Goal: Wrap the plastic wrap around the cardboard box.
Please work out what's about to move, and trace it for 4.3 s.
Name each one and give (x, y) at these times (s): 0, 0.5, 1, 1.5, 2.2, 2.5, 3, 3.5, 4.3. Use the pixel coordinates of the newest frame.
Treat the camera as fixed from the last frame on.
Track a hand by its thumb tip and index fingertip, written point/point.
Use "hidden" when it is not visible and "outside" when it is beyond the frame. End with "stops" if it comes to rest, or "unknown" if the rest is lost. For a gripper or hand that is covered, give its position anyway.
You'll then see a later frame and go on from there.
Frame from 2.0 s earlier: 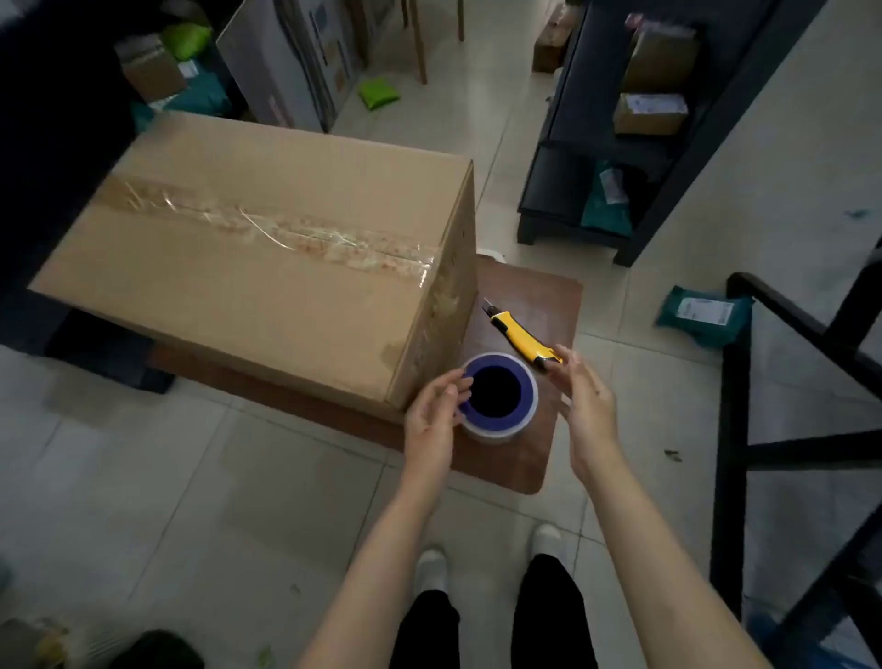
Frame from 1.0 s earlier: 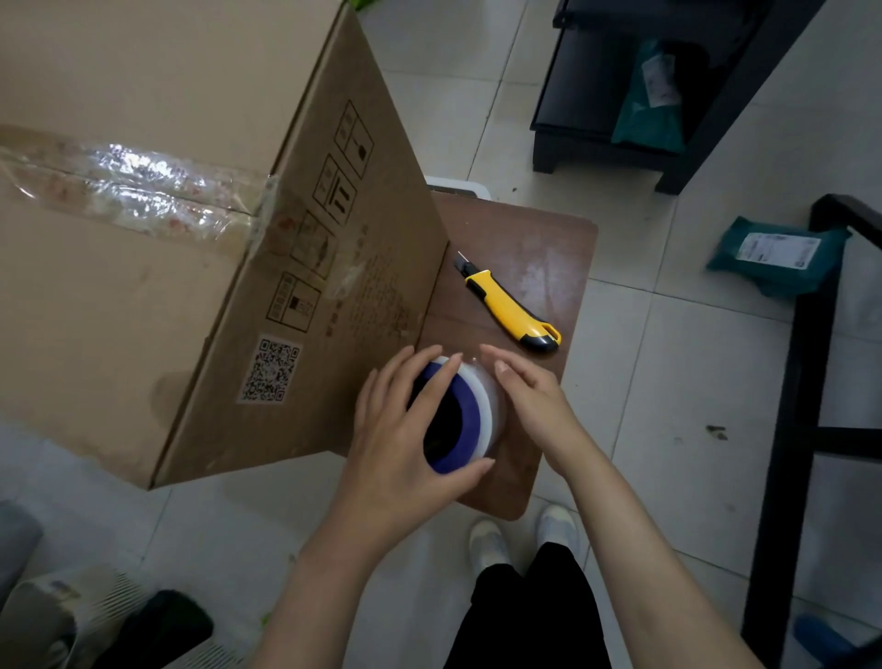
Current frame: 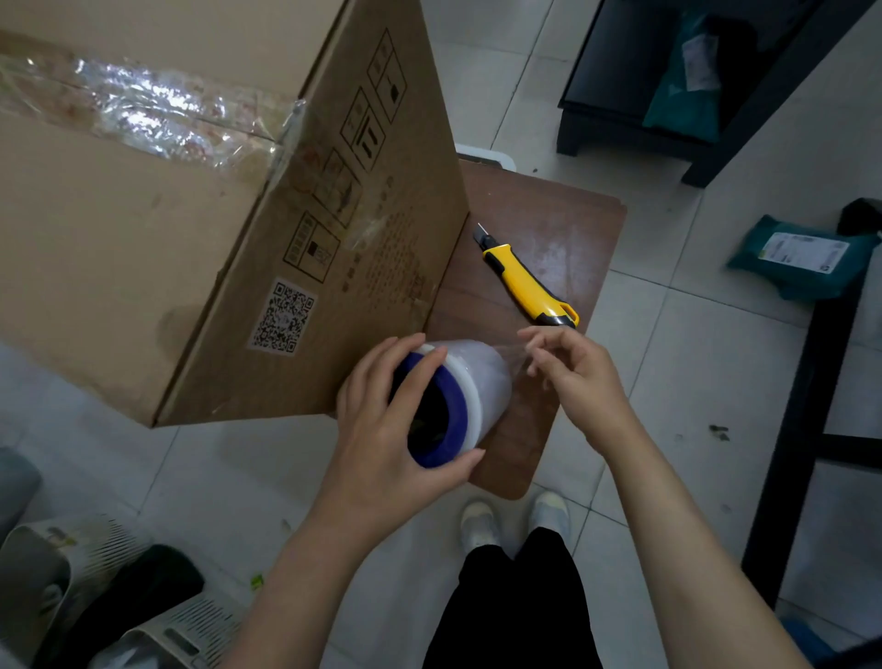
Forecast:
plastic wrap roll with blue end cap: (456, 401) (445, 371) (423, 410) (413, 435) (411, 450) (395, 455) (377, 475) (353, 480) (348, 476)
left hand: (478, 448)/(443, 349) (483, 429)/(442, 294) (486, 436)/(395, 328) (464, 435)/(354, 386) (468, 479)/(393, 389) (459, 467)/(365, 395) (421, 537)/(336, 420) (391, 549)/(304, 430) (395, 541)/(300, 420)
right hand: (535, 351)/(531, 355) (536, 368)/(527, 329) (490, 309)/(496, 299) (477, 278)/(482, 260) (468, 274)/(478, 259) (456, 266)/(469, 254) (458, 272)/(465, 261) (438, 277)/(457, 272) (403, 294)/(439, 277)

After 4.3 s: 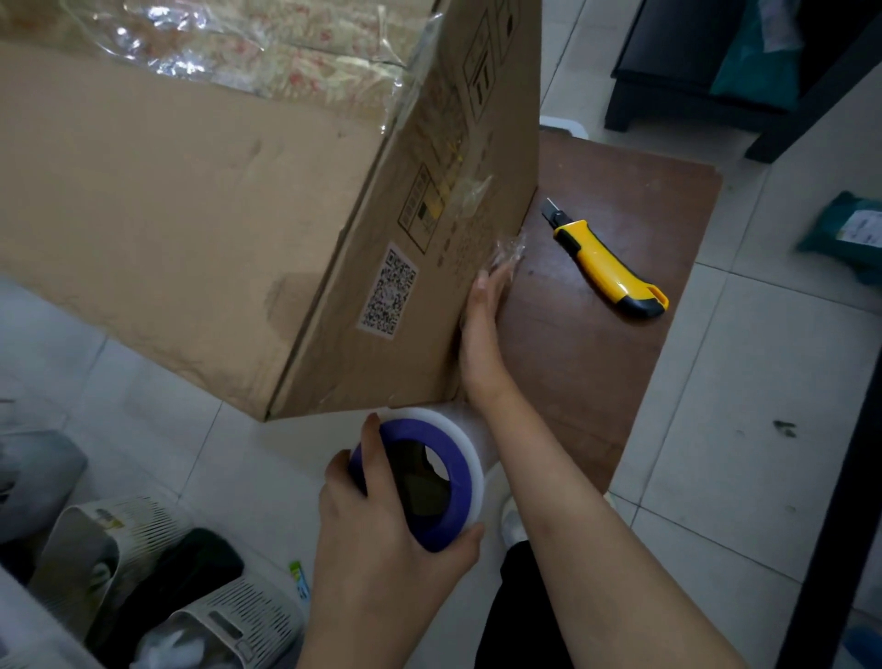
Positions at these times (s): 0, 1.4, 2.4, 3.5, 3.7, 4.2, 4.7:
plastic wrap roll with blue end cap: (420, 472) (430, 471) (339, 538) (201, 444) (169, 418) (76, 388) (40, 319)
left hand: (483, 546)/(372, 411) (447, 521)/(421, 428) (272, 488)/(295, 444) (178, 382)/(185, 375) (121, 369)/(154, 346) (56, 329)/(70, 322) outside/(29, 256)
right hand: (479, 274)/(511, 257) (514, 498)/(488, 479) (394, 592)/(420, 538) (208, 516)/(264, 498) (192, 478)/(222, 472) (79, 456)/(132, 447) (63, 380)/(99, 380)

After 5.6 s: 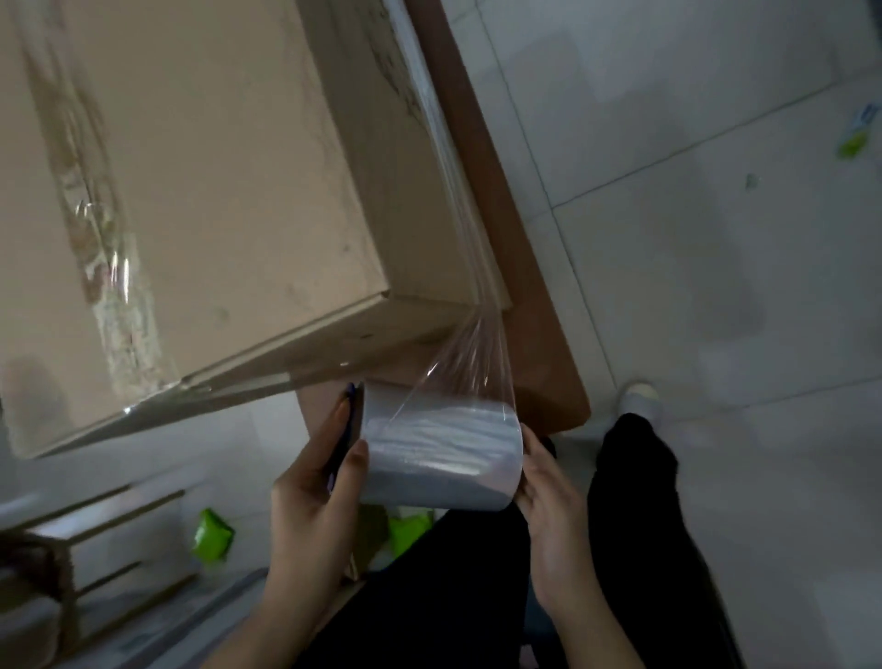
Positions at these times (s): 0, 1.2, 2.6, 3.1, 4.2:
plastic wrap roll with blue end cap: (437, 448) (297, 498) (172, 357) (139, 303) (80, 102)
left hand: (359, 438)/(358, 393) (223, 476)/(251, 438) (134, 299)/(170, 302) (111, 257)/(121, 272) (59, 30)/(70, 51)
right hand: (520, 449)/(515, 420) (368, 531)/(376, 507) (203, 412)/(229, 401) (165, 352)/(196, 346) (98, 165)/(118, 174)

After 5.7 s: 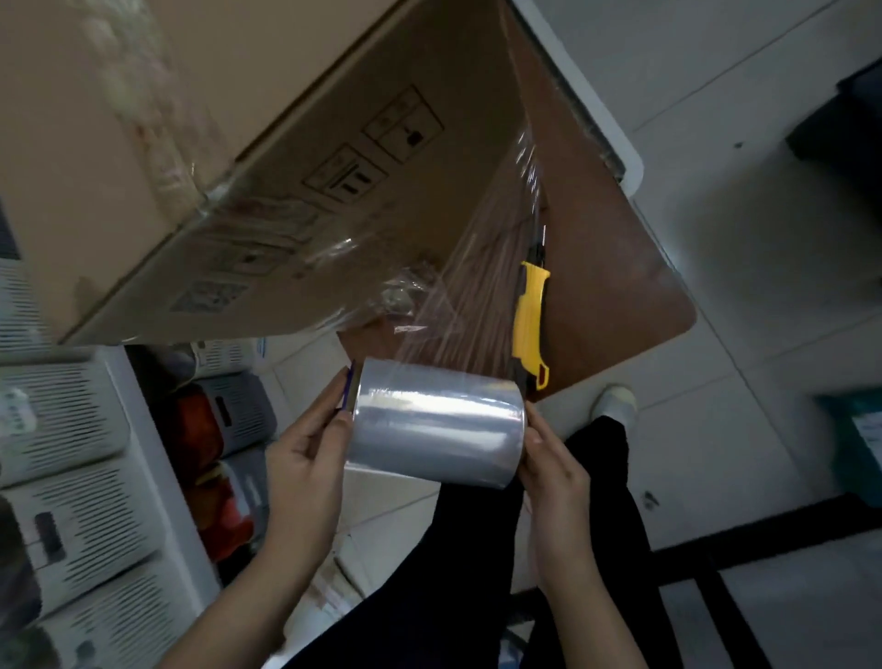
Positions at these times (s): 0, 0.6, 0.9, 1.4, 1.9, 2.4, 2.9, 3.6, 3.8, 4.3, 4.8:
plastic wrap roll with blue end cap: (436, 423) (314, 445) (267, 418) (213, 370) (195, 312) (154, 260) (113, 165) outside outside outside outside
left hand: (347, 408)/(350, 370) (233, 411)/(254, 384) (194, 372)/(215, 361) (140, 318)/(177, 292) (162, 240)/(187, 243) (127, 188)/(148, 200) (93, 83)/(96, 101) outside outside outside outside
right hand: (524, 428)/(520, 398) (383, 472)/(397, 440) (332, 452)/(350, 426) (279, 409)/(285, 394) (220, 368)/(243, 359) (157, 317)/(197, 315) (133, 221)/(150, 229) (86, 62)/(102, 67) outside outside outside

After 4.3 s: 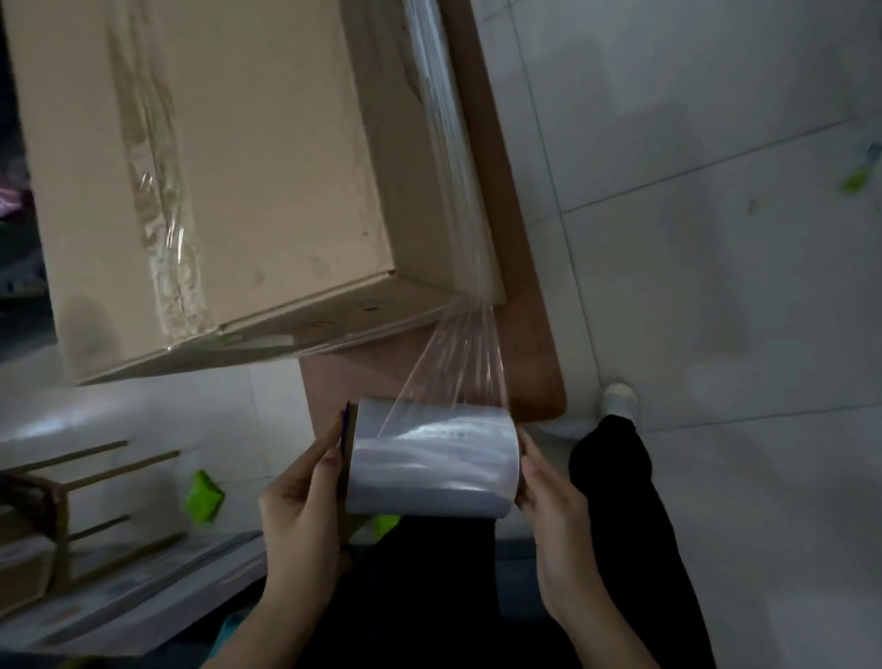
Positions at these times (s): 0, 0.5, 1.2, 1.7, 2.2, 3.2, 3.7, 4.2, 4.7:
plastic wrap roll with blue end cap: (431, 459) (328, 455) (208, 436) (148, 358) (129, 271) (101, 90) outside outside outside
left hand: (332, 451)/(350, 418) (235, 425)/(267, 387) (147, 381)/(171, 373) (88, 300)/(128, 287) (101, 192)/(116, 209) (96, 8)/(110, 36) outside outside outside
right hand: (521, 453)/(508, 425) (409, 478)/(409, 454) (276, 475)/(280, 454) (201, 401)/(201, 391) (152, 321)/(183, 317) (116, 155)/(124, 157) (96, 58)/(122, 70) outside outside

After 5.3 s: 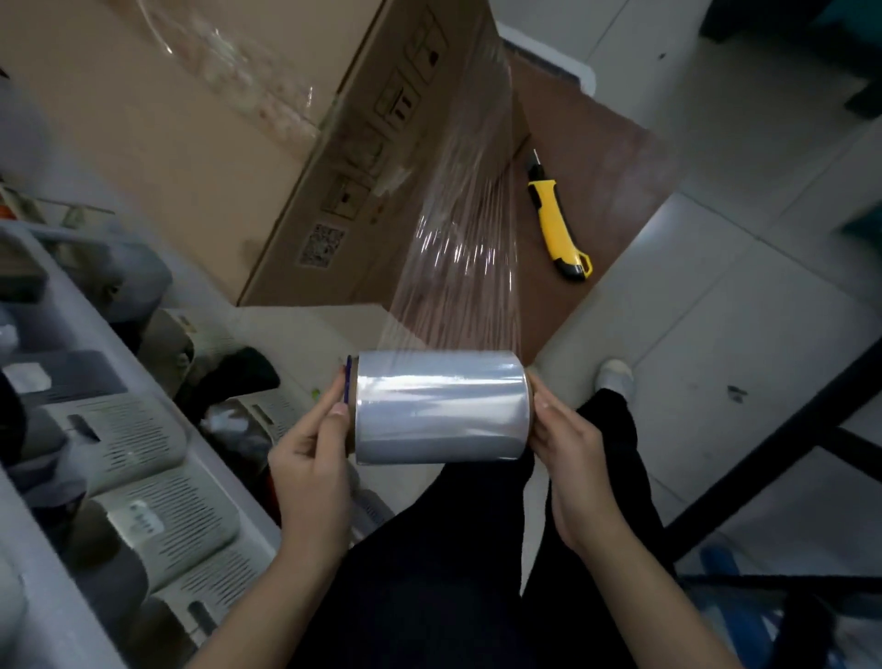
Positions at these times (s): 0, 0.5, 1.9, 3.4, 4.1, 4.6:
plastic wrap roll with blue end cap: (441, 407) (326, 418) (140, 275) (47, 28) outside outside
left hand: (336, 406)/(345, 371) (232, 398)/(253, 368) (78, 202)/(114, 201) outside outside outside
right hand: (533, 395)/(518, 367) (409, 423)/(409, 396) (192, 328)/(193, 321) (89, 97)/(125, 106) (118, 23)/(118, 22) outside

